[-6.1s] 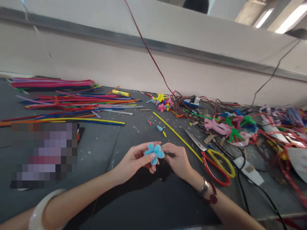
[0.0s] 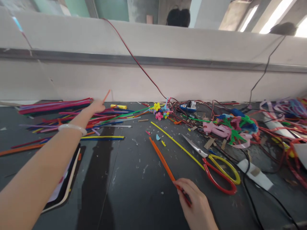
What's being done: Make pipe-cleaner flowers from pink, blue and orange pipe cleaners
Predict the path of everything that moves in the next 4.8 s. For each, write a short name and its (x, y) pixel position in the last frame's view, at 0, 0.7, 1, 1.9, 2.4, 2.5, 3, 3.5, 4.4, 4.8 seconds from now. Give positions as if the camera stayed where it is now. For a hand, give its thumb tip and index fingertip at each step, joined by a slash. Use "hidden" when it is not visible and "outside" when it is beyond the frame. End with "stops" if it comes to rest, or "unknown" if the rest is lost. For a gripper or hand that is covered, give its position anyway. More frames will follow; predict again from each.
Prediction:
orange pipe cleaner: (173, 179) (183, 176) (176, 186) (147, 194) (164, 155) (161, 154) (141, 186) (131, 188) stops
orange pipe cleaner: (166, 167) (159, 180) (159, 180) (144, 187) (142, 177) stops
orange pipe cleaner: hidden hidden hidden (135, 192) (131, 180) stops
right hand: (179, 188)/(173, 185) (185, 183)/(182, 182) (179, 188)/(177, 184) (167, 155)/(163, 156) (171, 157)/(169, 161) (172, 163)/(171, 168) (164, 157)/(160, 153) (161, 164)/(158, 162) (164, 176)/(160, 170) (161, 166)/(164, 170)

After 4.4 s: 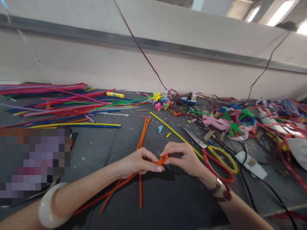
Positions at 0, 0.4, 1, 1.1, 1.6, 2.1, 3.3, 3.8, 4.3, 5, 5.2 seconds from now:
orange pipe cleaner: (130, 177) (129, 176) (130, 172) (130, 174) (132, 171) (121, 150) (131, 158) (129, 164) (152, 186) (167, 187) (169, 187)
left hand: (163, 169)/(162, 173) (160, 159)/(158, 166) (157, 154)/(155, 159) (157, 154)/(157, 158) (152, 157)/(154, 158) (154, 153)/(156, 149) (158, 152)/(158, 157) (159, 149)/(156, 155) (158, 162)/(158, 163) (160, 155)/(158, 153) (158, 153)/(155, 151)
right hand: (164, 163)/(161, 157) (161, 153)/(164, 158) (159, 149)/(158, 154) (159, 147)/(159, 153) (158, 151)/(155, 155) (160, 152)/(160, 160) (162, 153)/(161, 159) (165, 152)/(161, 148) (163, 154)/(160, 155) (158, 156)/(155, 160) (159, 158)/(154, 155)

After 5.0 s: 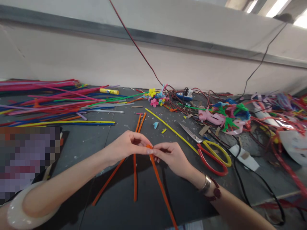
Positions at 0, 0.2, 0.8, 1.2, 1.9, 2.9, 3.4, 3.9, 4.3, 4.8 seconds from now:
orange pipe cleaner: (160, 183) (162, 183) (173, 177) (173, 179) (179, 177) (175, 171) (172, 170) (178, 169) (171, 162) (171, 166)
left hand: (153, 152)/(152, 150) (151, 149)/(149, 147) (151, 147)/(153, 147) (151, 147)/(152, 149) (151, 149)/(151, 150) (151, 146)/(151, 147) (151, 147)/(151, 148) (150, 147)/(150, 147) (151, 148)/(150, 149) (156, 157)/(158, 152)
right hand: (151, 152)/(149, 156) (152, 154)/(148, 152) (150, 154)/(150, 157) (151, 154)/(150, 155) (152, 151)/(152, 156) (152, 149)/(153, 157) (153, 149)/(151, 150) (155, 145)/(154, 156) (153, 153)/(152, 156) (155, 145)/(154, 147)

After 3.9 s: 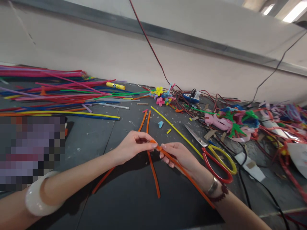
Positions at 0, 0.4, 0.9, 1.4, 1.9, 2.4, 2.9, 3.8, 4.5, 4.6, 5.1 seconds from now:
orange pipe cleaner: (184, 171) (177, 163) (177, 168) (156, 152) (151, 153) (147, 151) (148, 154) (146, 160) (145, 158) (144, 157) (141, 144)
scissors with red and yellow handles: (206, 146) (206, 146) (206, 146) (206, 146) (206, 146) (204, 159) (199, 184) (187, 175) (216, 144) (214, 144) (216, 145)
left hand: (156, 146)/(156, 146) (157, 147)/(155, 148) (161, 157)/(163, 151) (162, 150)/(164, 155) (159, 147)/(159, 151) (157, 145)/(159, 148) (158, 148)/(160, 153) (161, 149)/(161, 158) (159, 150)/(164, 152) (160, 153)/(168, 154) (153, 145)/(156, 144)
right hand: (161, 144)/(159, 155) (158, 153)/(157, 155) (161, 144)/(160, 146) (175, 138)/(173, 143) (216, 161)/(217, 160) unknown

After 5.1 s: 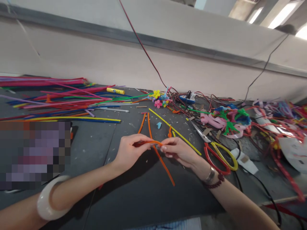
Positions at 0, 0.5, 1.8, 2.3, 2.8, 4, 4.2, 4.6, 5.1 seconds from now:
orange pipe cleaner: (141, 143) (148, 154) (145, 163) (147, 155) (147, 152) (146, 152) (146, 152) (146, 151) (147, 149)
left hand: (152, 144)/(155, 143) (159, 152)/(164, 155) (160, 158)/(155, 162) (163, 163)/(156, 162) (158, 150)/(161, 152) (156, 149)/(156, 152) (155, 149)/(156, 152) (157, 150)/(158, 151) (158, 148)/(155, 148)
right hand: (162, 150)/(160, 149) (163, 143)/(160, 140) (164, 157)/(160, 156) (159, 155)/(159, 157) (161, 145)/(160, 147) (161, 145)/(162, 152) (159, 148)/(160, 151) (161, 147)/(158, 150) (161, 151)/(160, 157)

